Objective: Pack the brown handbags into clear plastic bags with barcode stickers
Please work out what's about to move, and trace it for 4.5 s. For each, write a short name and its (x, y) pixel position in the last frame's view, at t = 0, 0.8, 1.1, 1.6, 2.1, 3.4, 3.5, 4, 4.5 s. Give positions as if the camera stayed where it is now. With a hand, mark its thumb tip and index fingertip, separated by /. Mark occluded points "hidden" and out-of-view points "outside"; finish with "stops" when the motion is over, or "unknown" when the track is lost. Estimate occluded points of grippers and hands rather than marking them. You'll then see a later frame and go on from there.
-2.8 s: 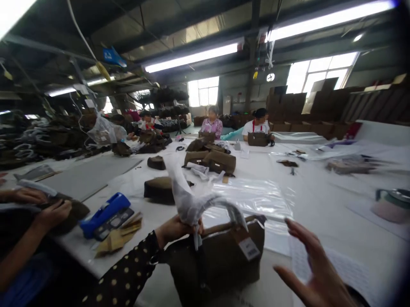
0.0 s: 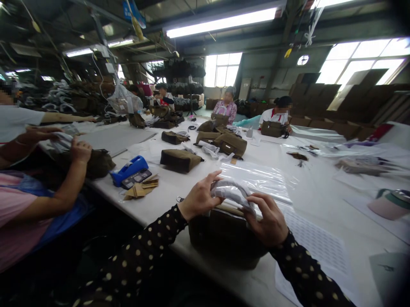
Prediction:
brown handbag with wrapped handles: (225, 235) (228, 237) (228, 253) (221, 257) (213, 231) (220, 238) (223, 239) (217, 250) (213, 217)
left hand: (223, 198)/(224, 174) (223, 198)/(227, 197) (226, 229)/(230, 251) (225, 229)/(223, 222) (222, 181)/(224, 177) (236, 216)/(229, 177) (233, 213)/(238, 202) (231, 229)/(234, 200) (216, 216)/(226, 195)
right hand: (247, 209)/(247, 199) (246, 199)/(239, 194) (247, 229)/(243, 218) (239, 233)/(221, 188) (229, 199)/(218, 187) (238, 209)/(237, 189) (236, 200)/(236, 195) (237, 234)/(221, 204) (240, 210)/(234, 222)

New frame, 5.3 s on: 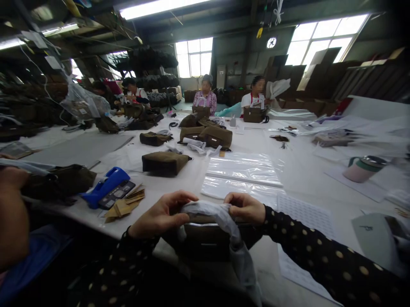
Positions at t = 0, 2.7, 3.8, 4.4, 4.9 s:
brown handbag with wrapped handles: (208, 239) (254, 228) (241, 241) (241, 234) (242, 234)
white strip of tape: hidden (233, 222) (228, 233) (224, 235) (228, 233)
left hand: (191, 219)/(197, 203) (234, 258)/(247, 252) (228, 232)/(231, 238) (222, 233)/(225, 245) (230, 232)/(223, 211)
right hand: (233, 207)/(226, 206) (258, 189)/(253, 199) (241, 232)/(230, 217) (240, 244)/(225, 228) (243, 239)/(228, 222)

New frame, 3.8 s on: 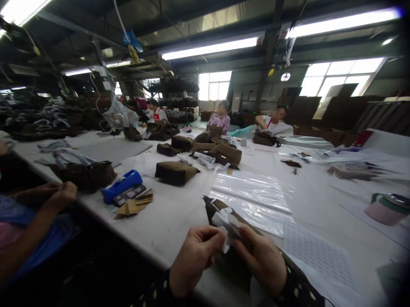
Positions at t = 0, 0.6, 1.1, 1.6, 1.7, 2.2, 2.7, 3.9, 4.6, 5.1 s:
brown handbag with wrapped handles: (237, 247) (240, 241) (239, 240) (237, 262) (240, 261) (235, 256) (242, 238) (252, 306) (235, 251) (240, 253)
white strip of tape: (225, 237) (222, 238) (226, 237) (242, 225) (241, 221) hidden hidden hidden hidden hidden
left hand: (225, 234)/(227, 242) (220, 235)/(221, 249) (227, 236)/(223, 217) (246, 207)/(245, 214) (248, 206)/(245, 214) (253, 211)/(247, 214) (212, 179)/(211, 186) (218, 277)/(212, 253) (220, 238)/(225, 221) (235, 246)/(238, 227)
right hand: (238, 240)/(229, 224) (235, 250)/(223, 232) (239, 245)/(226, 228) (243, 254)/(253, 268) (245, 257)/(247, 234) (248, 233)/(240, 225) (244, 195)/(252, 196) unknown

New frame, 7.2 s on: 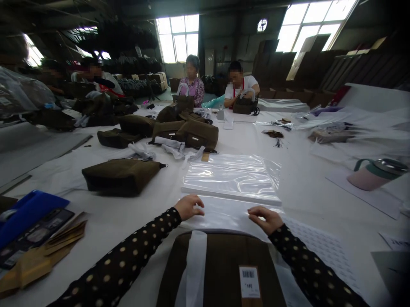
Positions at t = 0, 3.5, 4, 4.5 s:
brown handbag with wrapped handles: (221, 273) hidden outside outside
clear plastic bag: (227, 213) hidden (246, 274) outside

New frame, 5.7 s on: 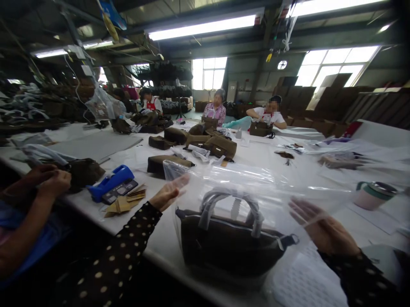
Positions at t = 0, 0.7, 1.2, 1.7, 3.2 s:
brown handbag with wrapped handles: (229, 246) (225, 210) (222, 209) (218, 207) (218, 207)
clear plastic bag: (240, 226) (227, 220) (225, 220) stops
barcode sticker sheet: (314, 280) (314, 280) (314, 280) (314, 280) (322, 277)
left hand: (176, 189)/(186, 180) (194, 211)/(191, 221) unknown
right hand: (324, 219)/(309, 204) (280, 242)/(273, 250) outside outside (350, 290)/(346, 285)

